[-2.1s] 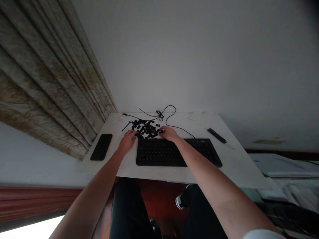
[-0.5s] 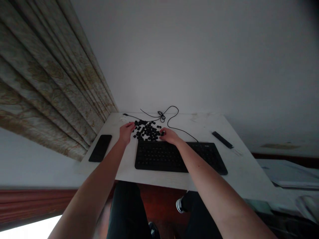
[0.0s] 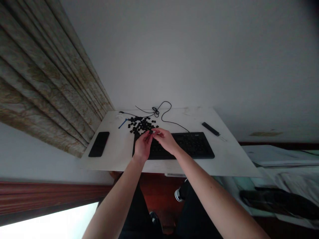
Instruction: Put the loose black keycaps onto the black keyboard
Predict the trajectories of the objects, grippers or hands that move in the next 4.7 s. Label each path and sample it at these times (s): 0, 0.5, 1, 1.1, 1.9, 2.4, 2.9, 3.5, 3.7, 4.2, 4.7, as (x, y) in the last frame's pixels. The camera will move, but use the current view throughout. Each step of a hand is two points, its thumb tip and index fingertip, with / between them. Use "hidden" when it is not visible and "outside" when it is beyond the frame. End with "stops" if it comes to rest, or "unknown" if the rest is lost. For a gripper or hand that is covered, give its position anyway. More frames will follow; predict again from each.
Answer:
black keycap: (151, 132) (183, 150) (209, 146) (207, 146) (207, 145) (205, 146) stops
left hand: (147, 134)/(148, 133) (166, 152)/(168, 150) (139, 151)/(139, 145) stops
right hand: (153, 135)/(150, 131) (184, 151)/(182, 151) (210, 148)/(208, 148) (208, 148)/(207, 149) (207, 148)/(205, 149) (206, 148)/(205, 150) (204, 148)/(205, 149) (202, 150)/(209, 148) (203, 151)/(211, 147) (204, 149)/(203, 149) (204, 150)/(204, 150)

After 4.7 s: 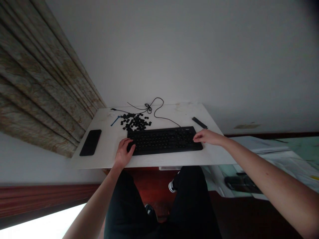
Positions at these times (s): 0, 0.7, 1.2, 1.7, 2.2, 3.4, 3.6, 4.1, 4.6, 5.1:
black keycap: hidden hidden hidden (124, 127) (171, 141) (157, 134) (157, 129) (157, 127) (155, 127) (158, 129)
left hand: (133, 146)/(133, 142) (133, 146)/(133, 141) (123, 137)/(125, 132) (124, 128)/(125, 125) (158, 147)/(158, 143) (137, 144)/(137, 139) (135, 143)/(135, 139) (123, 130)/(129, 126) (128, 129)/(131, 127) (125, 125)/(127, 123)
right hand: (194, 142)/(194, 143) (191, 142)/(199, 138) (197, 135)/(200, 142) (198, 134)/(199, 141) (172, 143)/(171, 143) (157, 135)/(157, 137) (157, 130)/(157, 131) (158, 127)/(157, 128) (156, 127)/(156, 128) (158, 129)/(158, 131)

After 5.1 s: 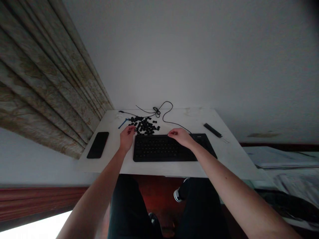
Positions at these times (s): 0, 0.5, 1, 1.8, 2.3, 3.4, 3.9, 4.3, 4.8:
black keycap: (168, 135) (166, 143) (168, 143) (168, 143) (169, 142) (172, 142) (171, 138) (171, 142) (169, 142)
black keycap: (135, 129) (133, 139) stops
left hand: (133, 129)/(135, 127) (130, 140)/(133, 138) stops
right hand: (168, 135)/(167, 137) (166, 144)/(165, 146) (168, 144)/(168, 146) (168, 145)/(168, 145) (168, 143)/(169, 145) (172, 143)/(173, 145) (171, 139)/(171, 141) (171, 142)/(172, 144) (168, 144)/(169, 145)

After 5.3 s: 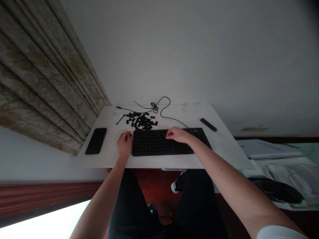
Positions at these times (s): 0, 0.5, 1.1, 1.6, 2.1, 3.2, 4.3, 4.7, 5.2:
black keycap: (131, 135) (132, 134) (150, 136) (161, 146) (181, 135) (176, 137) stops
left hand: (128, 135)/(130, 133) (129, 135)/(131, 132) (147, 137)/(147, 135) (160, 147)/(160, 146) (136, 142)/(138, 139) stops
right hand: (166, 139)/(167, 139) (167, 139)/(169, 137) (156, 141)/(153, 136) (160, 148)/(160, 149) (181, 136)/(180, 137) (176, 138)/(176, 139) (177, 139)/(176, 138) (180, 138)/(175, 137) (176, 138)/(175, 138)

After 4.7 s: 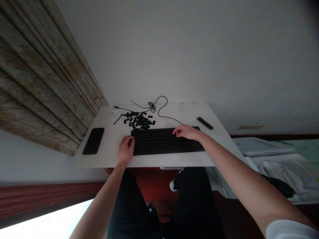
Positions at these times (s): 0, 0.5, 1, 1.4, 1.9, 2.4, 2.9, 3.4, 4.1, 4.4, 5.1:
left hand: (133, 140)/(135, 139) (133, 140)/(135, 139) (133, 140)/(135, 139) (133, 140)/(135, 139) (133, 140)/(135, 139) (133, 140)/(135, 139) (133, 140)/(135, 139) (134, 140)/(135, 139) (135, 141)/(136, 139) (134, 134)/(136, 131) (140, 122)/(142, 121)

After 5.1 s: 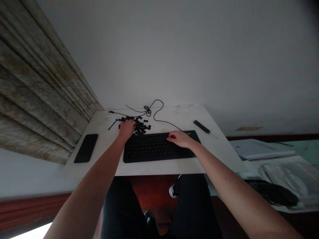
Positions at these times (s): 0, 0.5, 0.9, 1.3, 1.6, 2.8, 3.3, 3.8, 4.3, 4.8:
black keycap: (135, 123) (133, 123) (145, 132) (150, 142) (154, 144) (173, 135) stops
left hand: (135, 127)/(136, 126) (133, 125)/(135, 123) (143, 134)/(142, 132) (148, 143)/(146, 141) (154, 147)/(152, 145) (133, 149)/(134, 145) stops
right hand: (167, 140)/(170, 141) (168, 136)/(170, 139) (155, 138)/(154, 134) (149, 146)/(147, 142) (154, 147)/(152, 143) (174, 136)/(171, 135) stops

